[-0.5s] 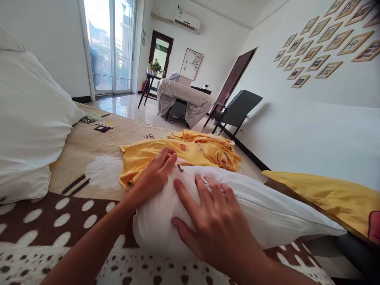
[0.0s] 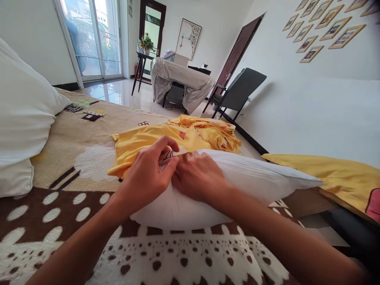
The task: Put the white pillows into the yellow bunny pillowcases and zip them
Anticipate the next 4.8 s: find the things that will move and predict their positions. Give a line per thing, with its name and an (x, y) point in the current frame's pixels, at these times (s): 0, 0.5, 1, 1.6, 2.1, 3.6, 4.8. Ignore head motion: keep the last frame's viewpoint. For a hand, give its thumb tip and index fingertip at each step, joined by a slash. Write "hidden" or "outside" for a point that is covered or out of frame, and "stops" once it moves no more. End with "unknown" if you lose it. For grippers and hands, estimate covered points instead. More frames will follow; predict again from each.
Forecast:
white pillow: (223, 188) (217, 188) (217, 186) (221, 192) (231, 191) (239, 178) (255, 175)
yellow bunny pillowcase: (148, 141) (157, 137) (162, 136) (163, 140) (161, 141) (182, 135) (188, 127)
left hand: (176, 157)/(174, 152) (172, 164)/(189, 161) (169, 154)/(175, 144) (177, 164)/(177, 168) (172, 168)/(176, 168) (172, 165)/(179, 162) (186, 184)/(191, 185)
right hand: (174, 168)/(173, 161) (202, 154)/(205, 150) (209, 152)/(207, 145) (206, 153)/(207, 153) (170, 220)/(183, 175) (197, 170)/(210, 157) (195, 185)/(190, 175)

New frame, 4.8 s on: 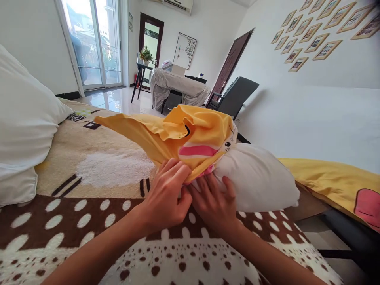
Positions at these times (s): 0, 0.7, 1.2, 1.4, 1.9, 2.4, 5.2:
white pillow: (243, 178) (187, 164) (184, 155) (184, 153) (175, 164) (176, 166) hidden
yellow bunny pillowcase: (181, 136) (91, 126) (90, 119) (91, 118) (83, 118) (93, 124) (176, 141)
left hand: (181, 187)/(185, 188) (146, 179)/(146, 188) (154, 164)/(155, 168) (157, 160)/(162, 161) (158, 153)/(158, 155) (155, 170)/(160, 153) (105, 132)/(112, 133)
right hand: (191, 188)/(186, 179) (138, 207)/(137, 191) (138, 154)/(134, 141) (146, 143)/(141, 134) (191, 150)/(192, 134) (198, 156)/(188, 155) unknown

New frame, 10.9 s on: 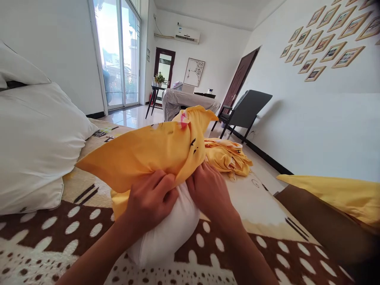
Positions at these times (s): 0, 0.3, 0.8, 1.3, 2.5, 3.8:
white pillow: (172, 222) (173, 194) (173, 170) (191, 175) (182, 183) (158, 155)
yellow bunny pillowcase: (157, 150) (157, 144) (146, 144) (160, 155) (173, 122) (125, 150)
left hand: (167, 182)/(172, 185) (157, 172)/(160, 174) (152, 169)/(151, 171) (183, 192)/(190, 178) (156, 173)/(167, 167) (130, 160)/(132, 160)
right hand: (190, 170)/(189, 167) (152, 249)/(144, 246) (157, 198)/(149, 188) (155, 191)/(153, 196) (176, 191)/(171, 171) (152, 199)/(150, 184)

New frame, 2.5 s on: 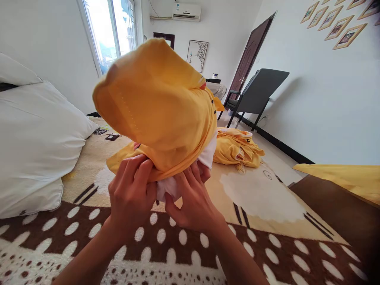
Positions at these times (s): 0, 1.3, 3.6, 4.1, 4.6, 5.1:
white pillow: (175, 184) (149, 152) (115, 176) (136, 187) (143, 194) (154, 191)
yellow bunny pillowcase: (160, 111) (108, 149) (107, 132) (141, 139) (140, 144) (159, 145)
left hand: (144, 174)/(156, 166) (117, 159)/(118, 160) unknown
right hand: (169, 192)/(162, 170) (143, 202)/(142, 185) (183, 168)/(182, 169) (211, 164)/(211, 172) (211, 159)/(218, 145) (243, 158)/(241, 162)

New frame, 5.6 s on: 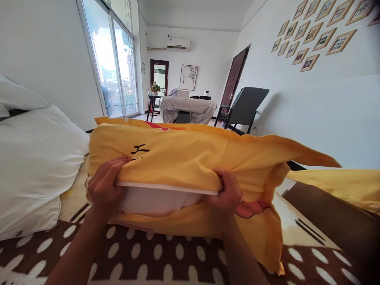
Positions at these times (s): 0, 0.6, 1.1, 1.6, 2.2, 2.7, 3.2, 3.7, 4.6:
white pillow: (163, 199) (161, 199) (154, 207) (160, 192) (164, 197) (152, 197) (152, 194) (168, 212) (169, 190)
yellow bunny pillowcase: (181, 174) (181, 175) (180, 178) (179, 175) (178, 176) (183, 184) (180, 182) (175, 183) (172, 192)
left hand: (116, 172)/(128, 162) (135, 183)/(137, 177) (125, 182)/(133, 183) (141, 174)/(145, 177) (153, 192)/(153, 190) (140, 176)/(143, 177) (138, 177)/(142, 181) (140, 193)/(134, 206) (154, 184)/(142, 193)
right hand: (211, 183)/(207, 178) (192, 181)/(189, 184) (187, 199)/(184, 199) (184, 182)/(181, 183) (188, 181)/(185, 182) (179, 203)/(176, 205) (155, 216)/(155, 208) (142, 234)/(136, 226) (160, 209)/(155, 213)

